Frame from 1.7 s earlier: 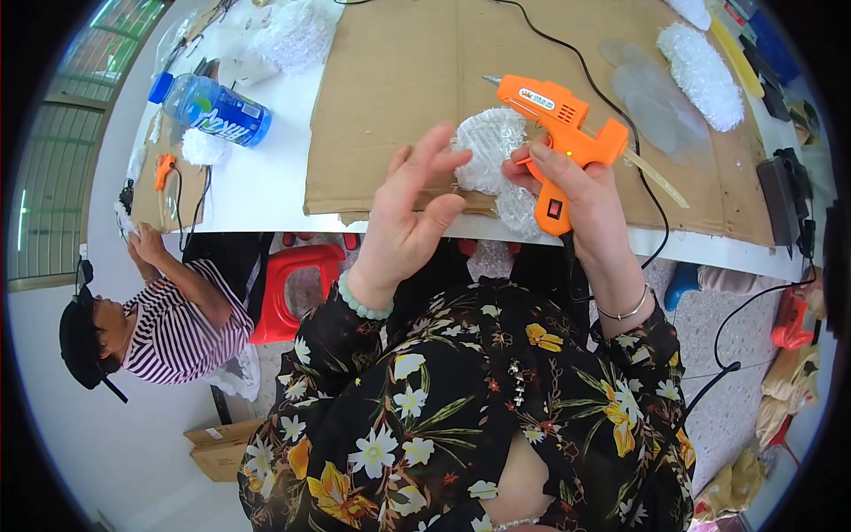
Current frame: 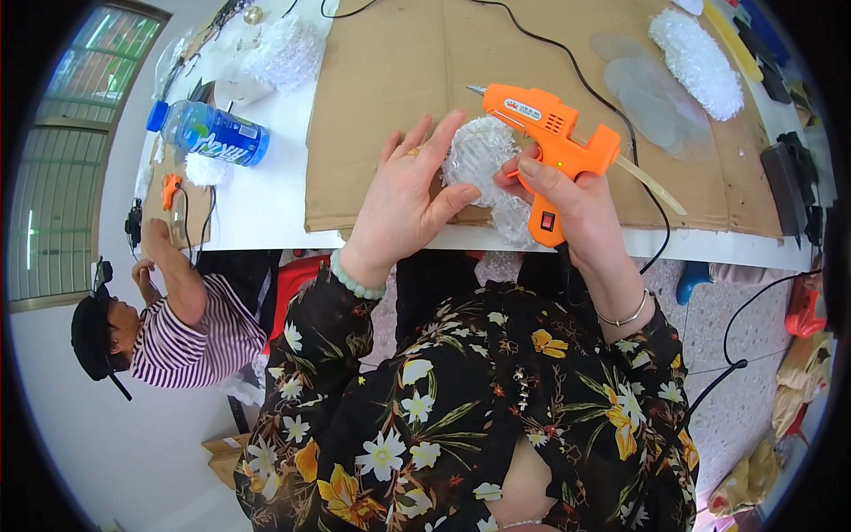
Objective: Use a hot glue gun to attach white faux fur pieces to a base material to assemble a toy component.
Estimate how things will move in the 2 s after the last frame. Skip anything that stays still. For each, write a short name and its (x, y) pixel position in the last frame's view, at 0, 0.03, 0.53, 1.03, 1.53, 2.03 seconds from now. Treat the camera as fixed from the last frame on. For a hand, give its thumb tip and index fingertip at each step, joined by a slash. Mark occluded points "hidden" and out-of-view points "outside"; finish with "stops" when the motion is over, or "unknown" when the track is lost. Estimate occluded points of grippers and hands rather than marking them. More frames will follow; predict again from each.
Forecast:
orange hot glue gun: (551, 132) (551, 131) (555, 135) (562, 133) (560, 134) (575, 133)
left hand: (483, 189)/(451, 108) (481, 192)/(451, 111) (490, 231)/(494, 152) (478, 164)/(469, 100) (498, 222)/(499, 132) (463, 137)/(446, 75)
right hand: (530, 160)/(524, 154) (530, 160)/(524, 155) (534, 164)/(526, 157) (544, 157)/(535, 152) (543, 159)/(533, 154) (558, 160)/(547, 159)

